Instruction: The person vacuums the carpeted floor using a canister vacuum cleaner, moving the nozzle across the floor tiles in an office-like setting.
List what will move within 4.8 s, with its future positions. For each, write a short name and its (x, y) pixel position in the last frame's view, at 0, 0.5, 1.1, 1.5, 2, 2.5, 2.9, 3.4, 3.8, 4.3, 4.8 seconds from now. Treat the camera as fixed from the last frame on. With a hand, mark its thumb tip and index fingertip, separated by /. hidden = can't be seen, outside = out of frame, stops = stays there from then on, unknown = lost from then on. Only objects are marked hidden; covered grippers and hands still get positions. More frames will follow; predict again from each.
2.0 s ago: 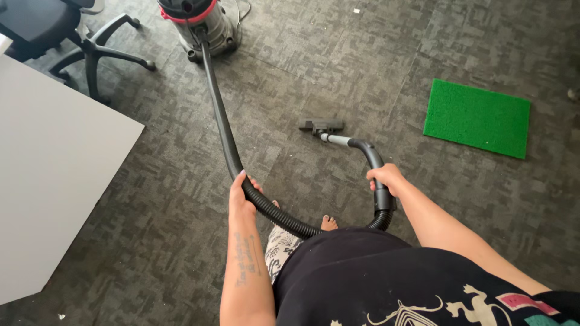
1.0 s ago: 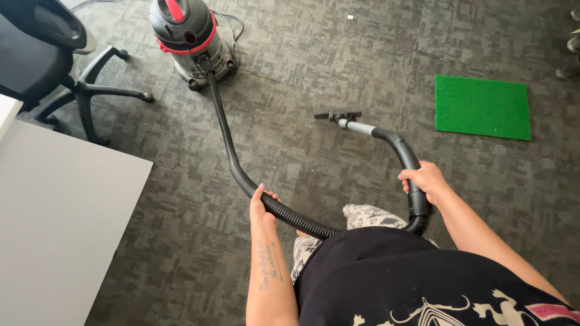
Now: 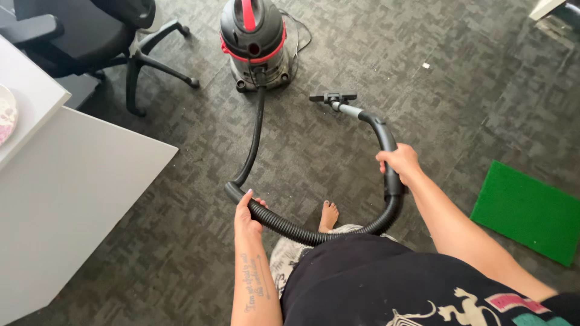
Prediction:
vacuum wand with floor nozzle: (362, 115) (343, 112) (333, 123) (333, 137) (353, 185) (353, 218) (332, 253) (330, 301) outside outside outside
black ribbed vacuum hose: (241, 197) (205, 145) (219, 130) (220, 166) (236, 231) (229, 241) (203, 260) (221, 270) (224, 293) (205, 301) (204, 283)
left hand: (249, 187)/(252, 196) (207, 154)/(196, 148) (217, 124)/(212, 116) (217, 168)/(220, 160) (240, 239)/(243, 231) (234, 251)/(239, 243) (201, 297)/(217, 278) (212, 320)/(224, 298) outside/(226, 319) outside (212, 311)/(218, 286)
right hand: (378, 157)/(382, 156) (353, 145)/(359, 146) (341, 164)/(346, 166) (343, 179)/(351, 177) (369, 231)/(373, 232) (368, 265)/(372, 263) (337, 304)/(341, 306) outside outside outside outside

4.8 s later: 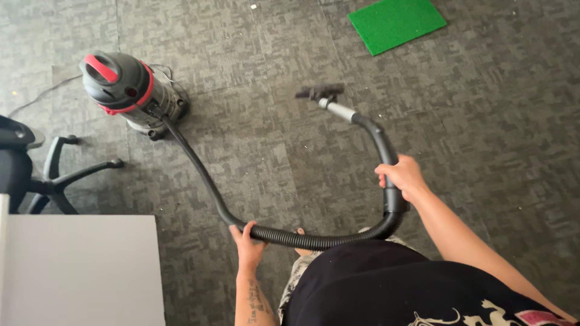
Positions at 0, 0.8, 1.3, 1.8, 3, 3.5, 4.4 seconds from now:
vacuum wand with floor nozzle: (355, 118) (345, 48) (333, 68) (338, 71) outside outside outside
black ribbed vacuum hose: (245, 228) (243, 160) (240, 107) (210, 91) (179, 6) outside (176, 21)
left hand: (271, 240)/(256, 220) (238, 147)/(241, 150) (234, 101)/(249, 99) (188, 81)/(208, 83) outside/(179, 0) outside (171, 12)/(175, 16)
right hand: (378, 171)/(382, 171) (369, 87)/(373, 87) (357, 97)/(360, 97) (367, 99)/(369, 99) outside outside outside

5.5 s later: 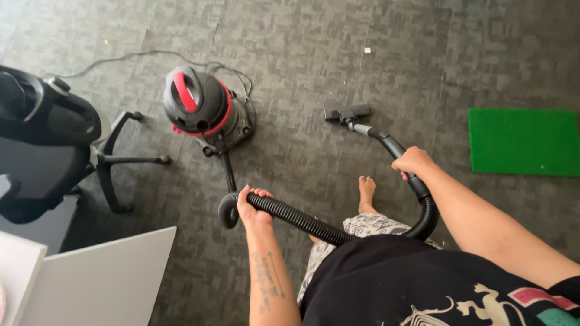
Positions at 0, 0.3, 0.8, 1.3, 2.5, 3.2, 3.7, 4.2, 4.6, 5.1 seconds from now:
vacuum wand with floor nozzle: (372, 132) (379, 154) (411, 201) (420, 228) outside outside outside (281, 281) (237, 250) (233, 283)
black ribbed vacuum hose: (252, 199) (256, 204) (296, 261) (290, 322) outside outside outside outside outside outside
left hand: (247, 186)/(250, 191) (252, 192)/(256, 197) (290, 244)/(295, 254) (287, 305)/(289, 309) outside outside outside outside outside outside
right hand: (398, 168)/(402, 170) (409, 189)/(413, 193) (449, 240)/(452, 241) (449, 262)/(453, 263) outside outside outside (285, 321)/(292, 320) (255, 284)/(260, 284) outside

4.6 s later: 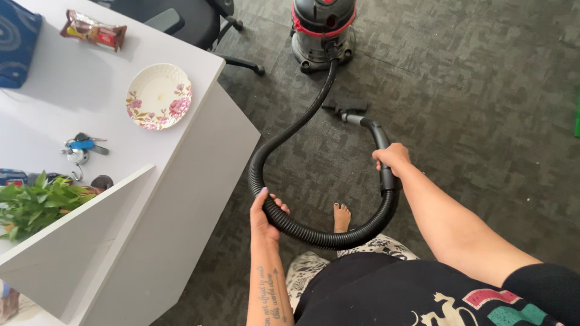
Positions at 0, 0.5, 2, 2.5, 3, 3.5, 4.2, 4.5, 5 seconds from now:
vacuum wand with floor nozzle: (366, 122) (355, 153) (381, 300) (486, 284) (556, 267) outside (496, 240) (459, 238) (454, 240)
black ribbed vacuum hose: (259, 189) (257, 172) (308, 234) (352, 198) (394, 168) (407, 167) (389, 148) (380, 138) (375, 136)
left hand: (263, 189)/(269, 198) (261, 165)/(265, 167) (318, 239)/(314, 239) (366, 197)/(359, 200) (409, 164)/(403, 168) (420, 154)/(414, 160) (403, 142)/(396, 148) (395, 133)/(387, 139) (390, 128)/(383, 134)
right hand: (377, 158)/(380, 160) (365, 196)/(367, 199) outside outside (508, 294)/(507, 300) (551, 252)/(551, 258) (457, 261)/(455, 265) (420, 258)/(416, 263) (425, 252)/(417, 260)

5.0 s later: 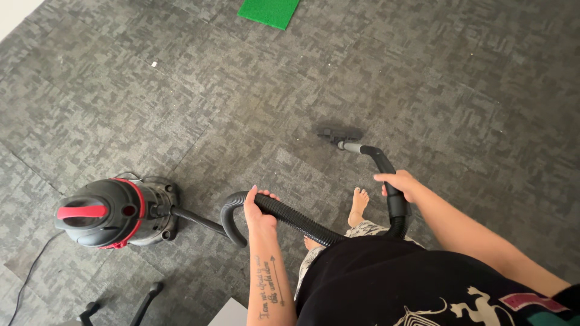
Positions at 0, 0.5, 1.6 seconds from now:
vacuum wand with floor nozzle: (364, 149) (369, 143) outside
black ribbed vacuum hose: (259, 201) (265, 191) (292, 81)
left hand: (255, 186)/(259, 193) (260, 178)/(264, 184) (286, 71)/(293, 76)
right hand: (373, 176)/(380, 182) (372, 156)/(376, 160) (425, 32)/(428, 35)

